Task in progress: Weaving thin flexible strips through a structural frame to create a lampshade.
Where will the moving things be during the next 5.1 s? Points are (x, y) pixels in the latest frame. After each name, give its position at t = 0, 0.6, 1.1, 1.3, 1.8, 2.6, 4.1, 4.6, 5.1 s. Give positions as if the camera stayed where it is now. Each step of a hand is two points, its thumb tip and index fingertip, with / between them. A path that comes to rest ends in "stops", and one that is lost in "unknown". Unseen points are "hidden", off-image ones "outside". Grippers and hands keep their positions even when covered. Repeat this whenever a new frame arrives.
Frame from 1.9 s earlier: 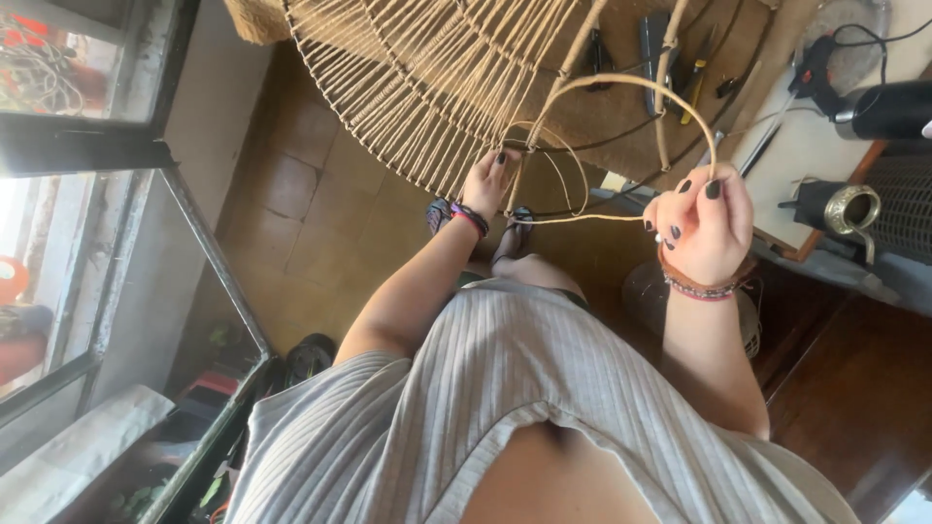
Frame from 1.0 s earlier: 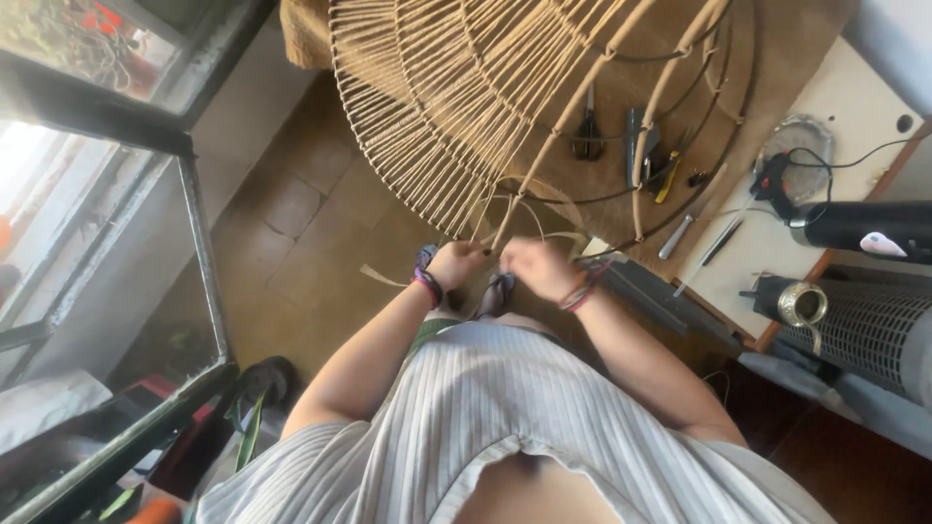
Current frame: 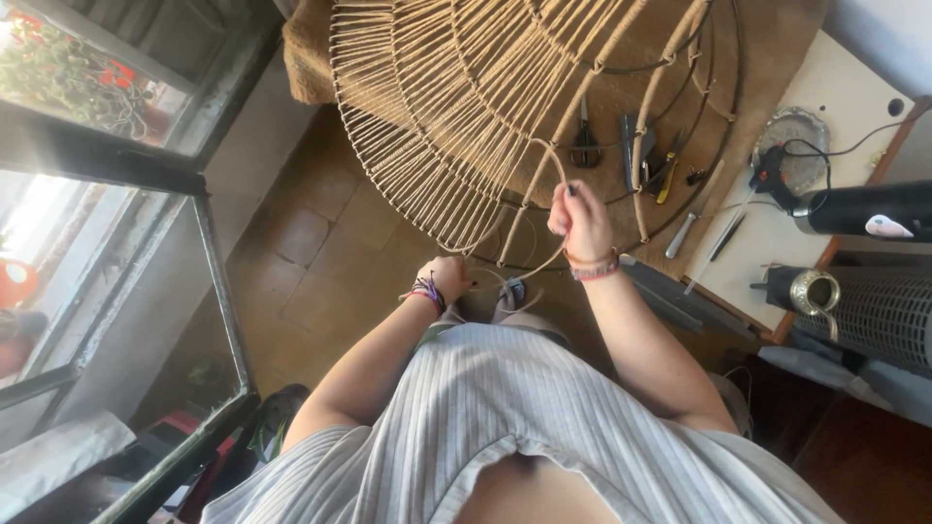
long tan paper cord strand: (559, 245) (502, 261) (481, 285) (493, 288) (483, 295) (490, 275) (495, 275) (488, 276) (495, 289)
left hand: (476, 280)/(466, 276) (474, 261)/(478, 283) (483, 266)/(476, 282) (482, 277)/(469, 287) (480, 271)/(470, 285) (471, 281)/(465, 279) (464, 264)/(471, 268) (464, 275)/(470, 276) (461, 262)/(470, 269)
right hand: (557, 200)/(543, 203) (492, 306)/(491, 307) (498, 293)/(494, 300) (504, 268)/(493, 269) (502, 287)/(489, 285) (520, 270)/(514, 266) (519, 294)/(511, 297) (499, 275)/(484, 256) (512, 312)/(506, 314)

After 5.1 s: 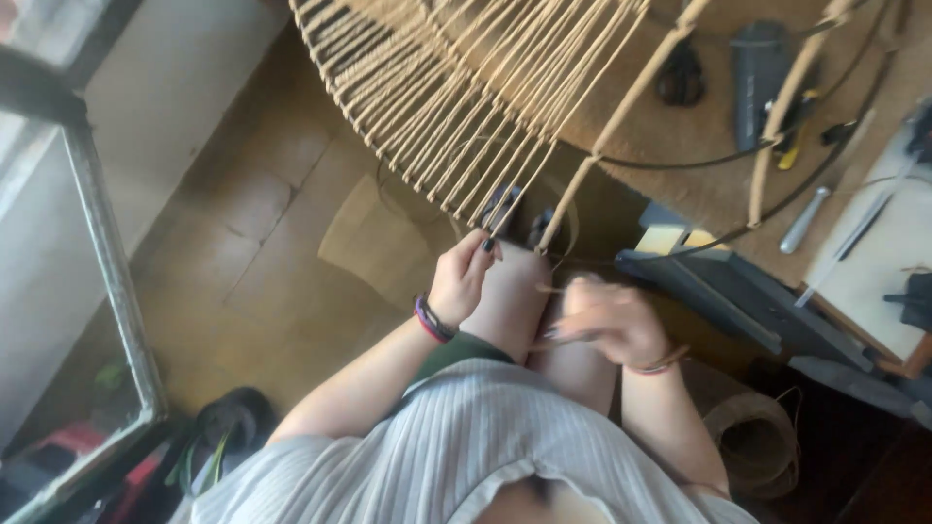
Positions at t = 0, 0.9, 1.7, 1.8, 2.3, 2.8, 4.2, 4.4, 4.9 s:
long tan paper cord strand: (545, 290) (487, 256) (504, 292) (499, 297) (538, 317) (498, 297) (517, 282) (475, 253) (486, 254)
left hand: (485, 242)/(498, 253) (494, 227)/(500, 238) (499, 227)/(492, 211) (469, 260)/(460, 239) (495, 238)/(510, 249) (499, 268)/(485, 290) (503, 280)/(485, 292) (496, 279)/(481, 278) (496, 278)/(488, 274)
right hand: (583, 335)/(568, 336) (544, 253)/(530, 227) (540, 303)/(531, 313) (525, 312)/(517, 329) (602, 291)/(584, 297) (518, 319)/(521, 313) (523, 317)/(509, 303) (534, 309)/(523, 314) (527, 302)/(516, 311)

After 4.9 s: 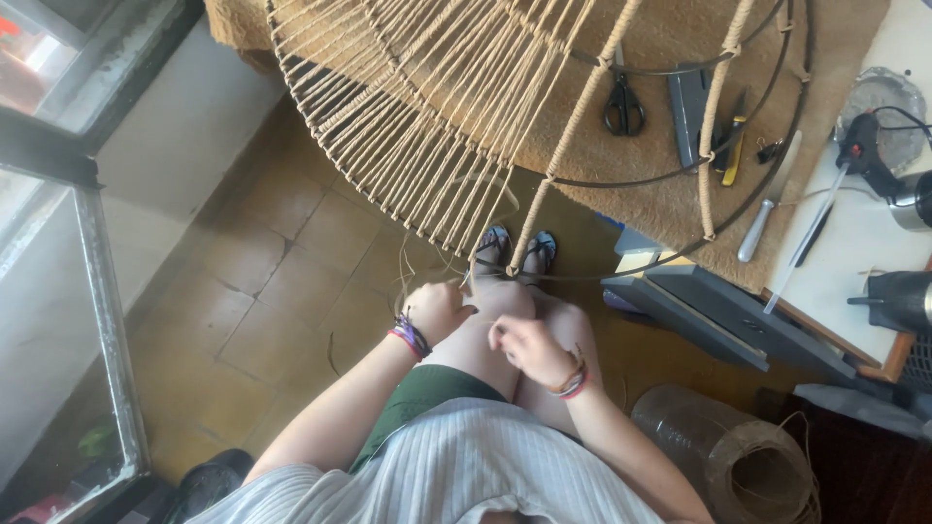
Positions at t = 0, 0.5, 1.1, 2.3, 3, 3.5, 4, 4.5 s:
long tan paper cord strand: (463, 287) (464, 287) (473, 304) (457, 286) (457, 299) (464, 351) (455, 394) (442, 280)
left hand: (475, 309)/(467, 306) (476, 303)/(466, 312) (480, 310)/(470, 325) (470, 314)/(450, 316) (465, 309)/(456, 327) (471, 321)/(453, 329) (444, 302)/(459, 313) (459, 213)/(472, 219)
right hand: (505, 329)/(496, 340) (505, 320)/(494, 337) (493, 349)/(494, 349) (502, 326)/(483, 333) (496, 343)/(491, 322) (487, 344)/(483, 311) (492, 362)/(482, 342) (548, 286)/(527, 283)

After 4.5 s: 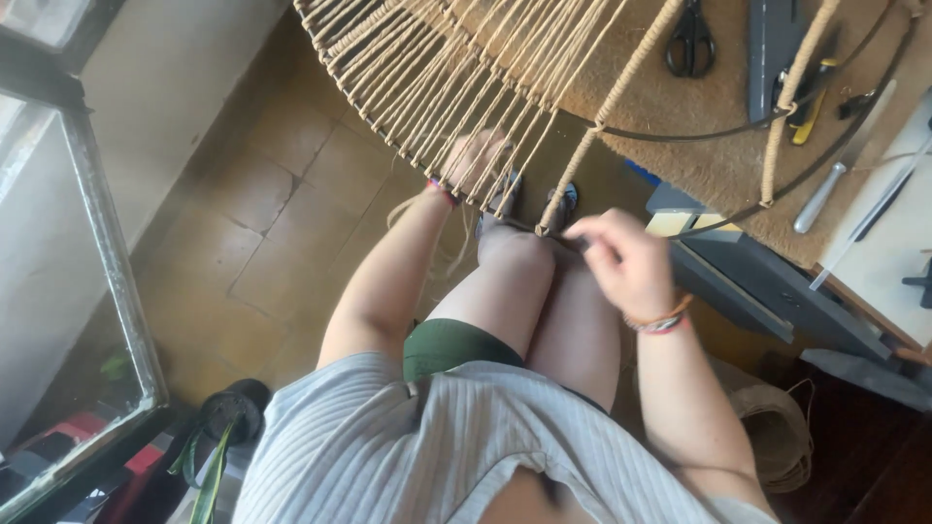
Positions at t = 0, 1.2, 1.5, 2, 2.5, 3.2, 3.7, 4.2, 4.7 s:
long tan paper cord strand: (463, 226) (382, 245) (426, 254) (420, 259) (506, 187) (580, 84) (593, 129) (611, 282) (547, 202)
left hand: (486, 152)/(500, 160) (466, 279)/(479, 293) (453, 294)/(454, 318) (490, 212)/(492, 211) (518, 212)/(519, 200) (563, 96)/(561, 103) (547, 203)/(541, 216) (497, 255)/(501, 267) (524, 226)/(518, 250)
right hand: (588, 242)/(565, 238) (514, 217)/(503, 211) (515, 215)/(501, 208) (586, 188)/(572, 184) (591, 101)/(585, 106) (641, 39)/(620, 52) (608, 152)/(598, 137) (679, 243)/(644, 239) (551, 256)/(532, 225)

